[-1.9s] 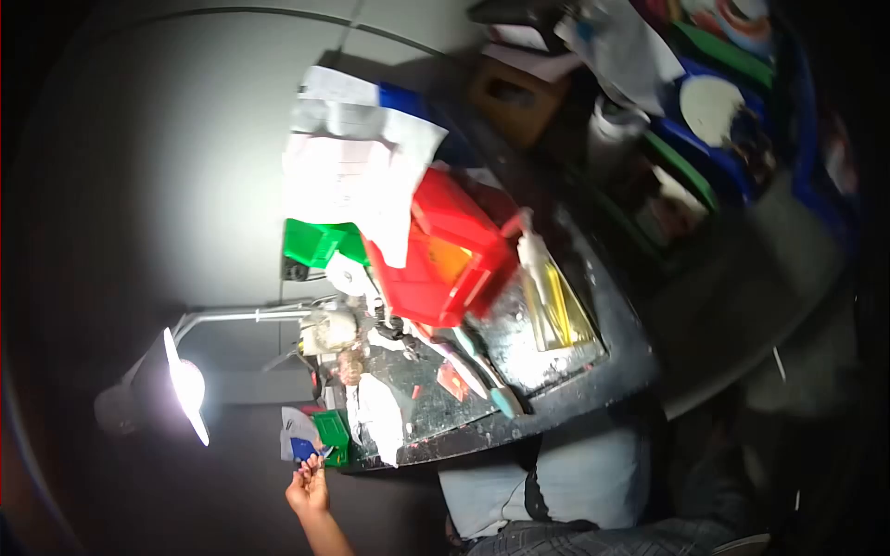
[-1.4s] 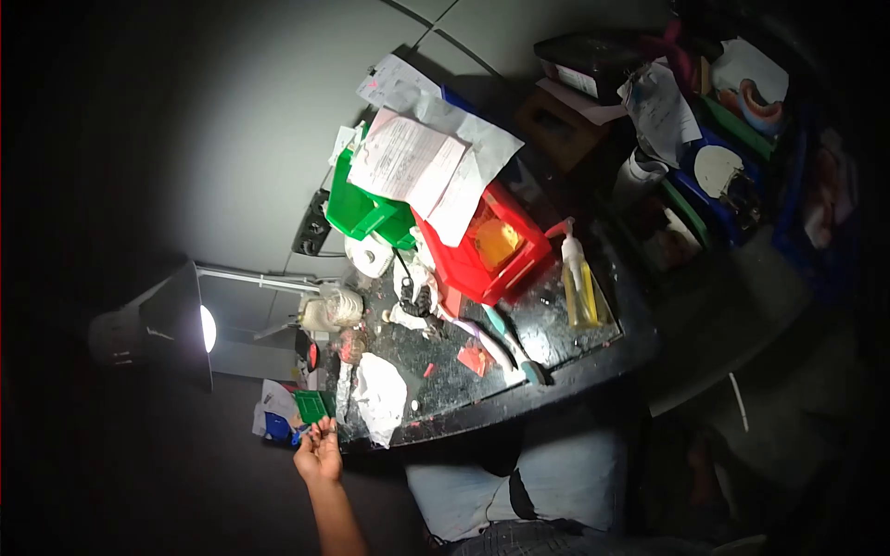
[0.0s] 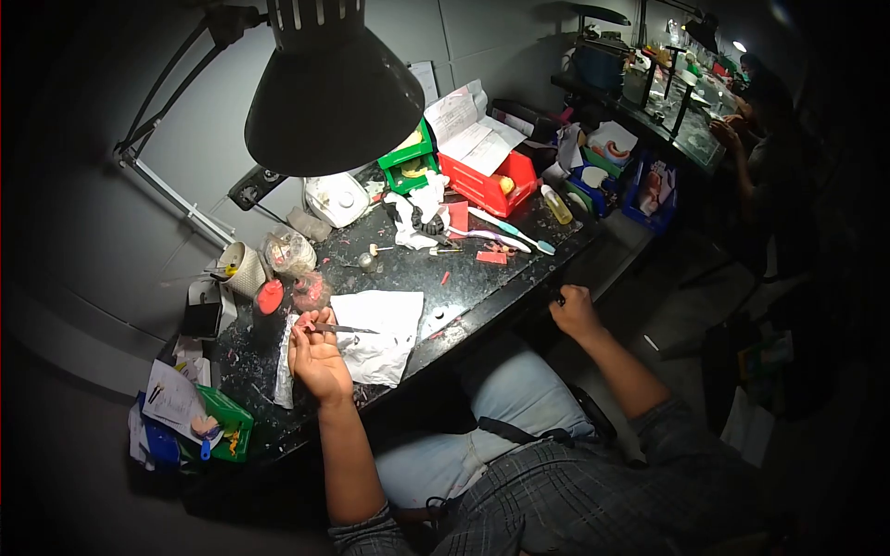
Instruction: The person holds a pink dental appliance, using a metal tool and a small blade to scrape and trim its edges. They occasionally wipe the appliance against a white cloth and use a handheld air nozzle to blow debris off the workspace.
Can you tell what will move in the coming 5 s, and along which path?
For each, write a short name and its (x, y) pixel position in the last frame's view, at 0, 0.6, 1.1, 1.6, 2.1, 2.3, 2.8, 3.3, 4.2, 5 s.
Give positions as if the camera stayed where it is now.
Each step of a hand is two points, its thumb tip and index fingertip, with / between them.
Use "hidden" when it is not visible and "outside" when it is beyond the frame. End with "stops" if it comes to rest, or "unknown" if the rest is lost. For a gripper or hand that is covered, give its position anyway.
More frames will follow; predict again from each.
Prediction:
pink dental appliance: (305, 322) (319, 289) (311, 300) (309, 293) (302, 262) (297, 261) (289, 270) (288, 271) (300, 270) (307, 272)
metal scalpel: (342, 329) (334, 310) (316, 316) (323, 309) (321, 287) (339, 263) (344, 220) (342, 232) (337, 224) (333, 237)
left hand: (290, 325)/(306, 315) (310, 290)/(323, 282) (307, 303)/(317, 292) (304, 293)/(312, 279) (296, 262)/(305, 251) (292, 264)/(301, 253) (285, 278)/(289, 254) (277, 278)/(292, 257) (285, 277)/(303, 257) unknown
right hand: (550, 296)/(561, 297) (426, 402)/(426, 391) (414, 399)/(418, 389) (425, 439)/(424, 438) (334, 295)/(343, 293) (342, 263)/(355, 266) (335, 235)/(337, 228) (333, 253)/(333, 244) (332, 235)/(331, 235) (333, 239)/(326, 247)

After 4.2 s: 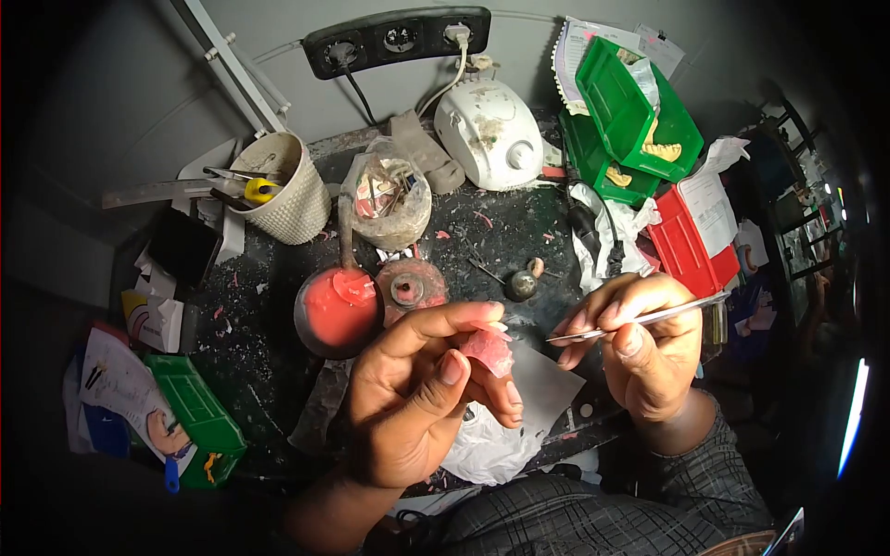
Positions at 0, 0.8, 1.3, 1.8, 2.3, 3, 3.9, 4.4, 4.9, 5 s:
pink dental appliance: (487, 349) (496, 354) (502, 357) (511, 364) (506, 358) (506, 352) (508, 356) (507, 360) (514, 370) (514, 370)
metal scalpel: (642, 320) (589, 307) (568, 306) (565, 303) (596, 318) (685, 296) (609, 396) (589, 404) (622, 363) (626, 361)
right hand: (622, 337)/(602, 316) (587, 312)/(556, 311) (576, 301)/(541, 321) (566, 304)/(538, 326) (591, 341)/(569, 355) (663, 338)/(637, 317) (563, 393)/(571, 362) (550, 401)/(546, 369) (566, 379)/(575, 346) (567, 377)/(574, 346)

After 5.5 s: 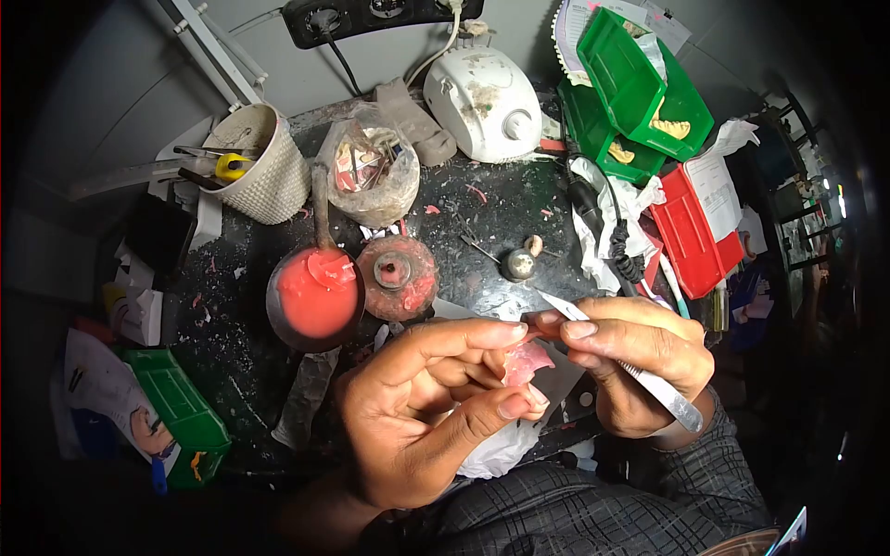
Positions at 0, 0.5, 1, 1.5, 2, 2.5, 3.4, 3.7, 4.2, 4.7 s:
pink dental appliance: (526, 363) (531, 374) (510, 354) (479, 360) (494, 374) (502, 378) (498, 367) (496, 365) (482, 359) (472, 358)
metal scalpel: (626, 364) (619, 373) (597, 386) (619, 362) (638, 412) (637, 421) (616, 438) (610, 440) (656, 381) (626, 395)
left hand: (518, 391)/(498, 322) (526, 394)/(511, 320) (521, 368)/(515, 311) (487, 362)/(479, 320) (478, 368)/(482, 344) (485, 365)/(488, 350) (481, 350)/(486, 339) (477, 348)/(479, 338) (461, 353)/(460, 331) (465, 355)/(452, 336)
right hand: (560, 361)/(564, 327) (557, 359)/(566, 339) (539, 367)/(553, 345) (569, 364)/(572, 322) (572, 425)/(588, 384) (560, 411)/(572, 386) (535, 391)/(553, 384) (534, 390)/(549, 381) (563, 357)/(573, 323) (571, 405)/(577, 365)

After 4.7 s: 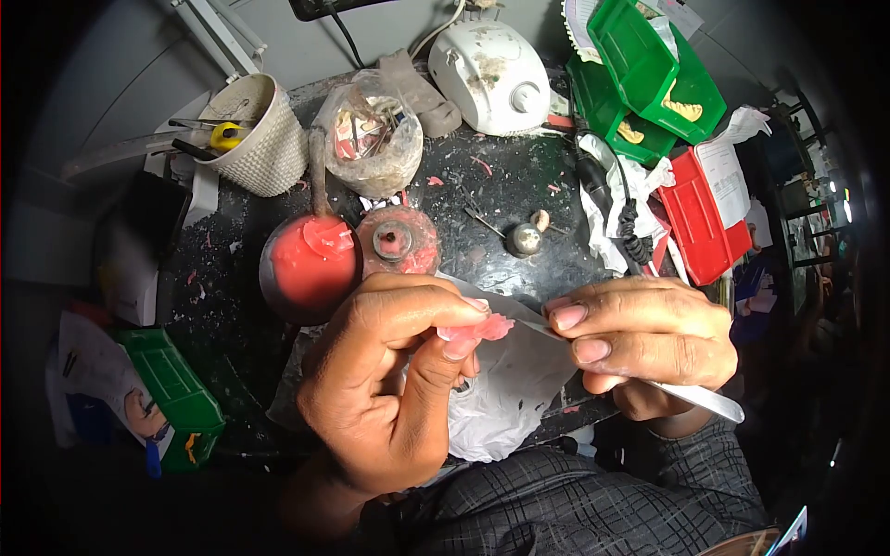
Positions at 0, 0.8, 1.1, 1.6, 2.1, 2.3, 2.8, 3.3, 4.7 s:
pink dental appliance: (477, 332) (475, 340) (471, 323) (482, 322) (498, 340) (499, 340) (502, 349) (508, 360) (522, 387)
metal scalpel: (642, 378) (634, 370) (641, 328) (616, 282) (610, 291) (609, 290) (603, 290) (598, 285) (672, 259)
left hand: (470, 329)/(456, 307) (469, 338)/(450, 319) (460, 335)/(446, 303) (461, 349)/(442, 307) (480, 362)/(456, 325) (484, 362)/(454, 327) (490, 369)/(460, 333) (495, 372)/(470, 341) (505, 371)/(502, 360)
right hand: (583, 387)/(591, 343) (557, 361)/(563, 333) (552, 296)/(558, 273) (611, 299)/(570, 275) (622, 300)/(567, 295) (617, 300)/(563, 295) (610, 298)/(557, 298) (602, 295)/(561, 308) (675, 271)/(633, 259)

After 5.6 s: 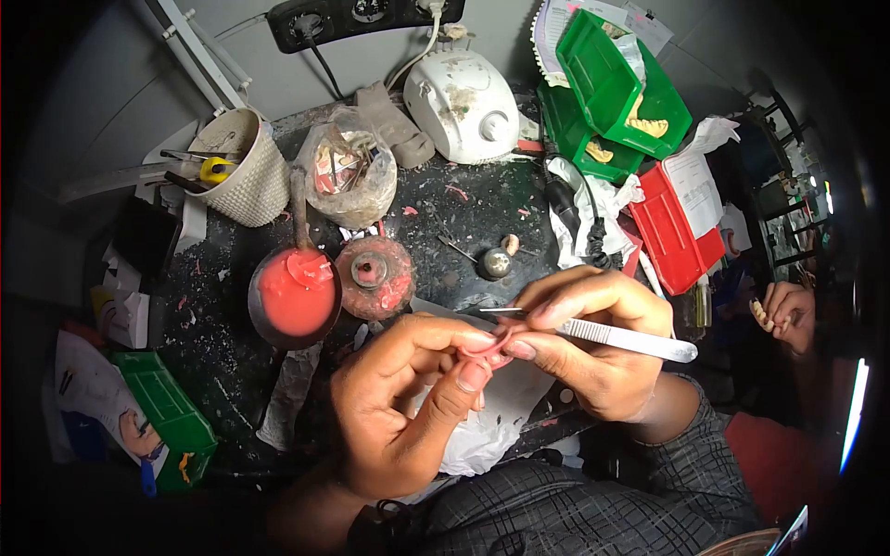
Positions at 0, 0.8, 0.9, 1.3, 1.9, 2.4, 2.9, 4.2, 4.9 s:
pink dental appliance: (489, 350) (470, 332) (471, 330) (448, 312) (471, 333) (462, 308) (466, 315) (466, 314) (454, 311)
metal scalpel: (591, 331) (611, 311) (617, 317) (638, 307) (495, 348) (488, 339) (492, 346) (501, 342) (496, 329)
left hand: (480, 363)/(477, 337) (479, 339)/(486, 301) (478, 339)/(485, 299) (455, 318)/(466, 282) (470, 344)/(496, 321) (448, 314)/(480, 303) (459, 322)/(489, 312) (457, 309)/(485, 294) (447, 301)/(471, 279)
right hand: (520, 345)/(534, 311) (549, 298)/(539, 266) (553, 302)/(543, 271) (573, 310)/(558, 285) (530, 418)/(520, 384) unknown

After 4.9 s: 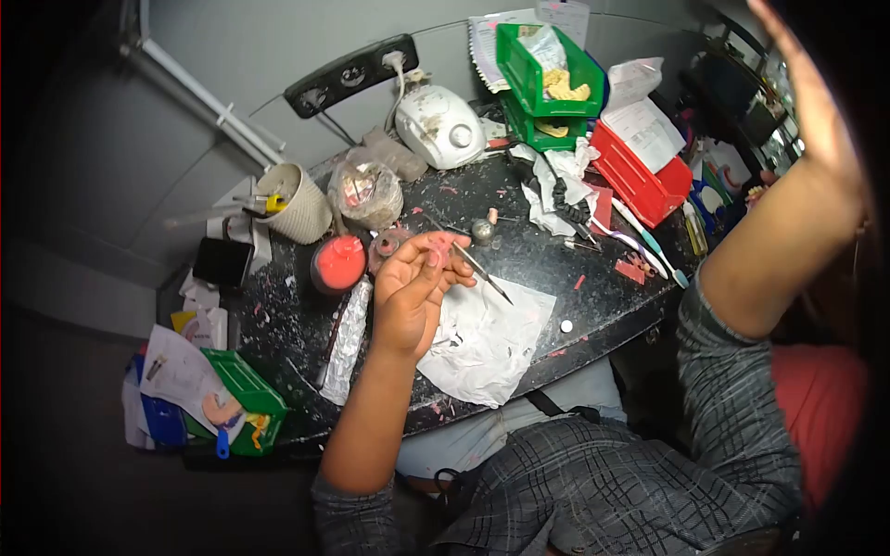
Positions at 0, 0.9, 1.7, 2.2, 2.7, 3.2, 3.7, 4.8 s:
pink dental appliance: (439, 254) (422, 251) (452, 271) (459, 277) (459, 274) (455, 272) (456, 273) (462, 278)
metal scalpel: (471, 263) (479, 213) (535, 246) (517, 281) (516, 284) (524, 266) (535, 252) (521, 263)
left hand: (431, 247)/(447, 233) (422, 258)/(430, 230) (444, 265)/(462, 258) (444, 276)/(457, 267) (442, 273)/(456, 268) (443, 272)/(455, 263) (446, 272)/(453, 256) (450, 277)/(463, 273)

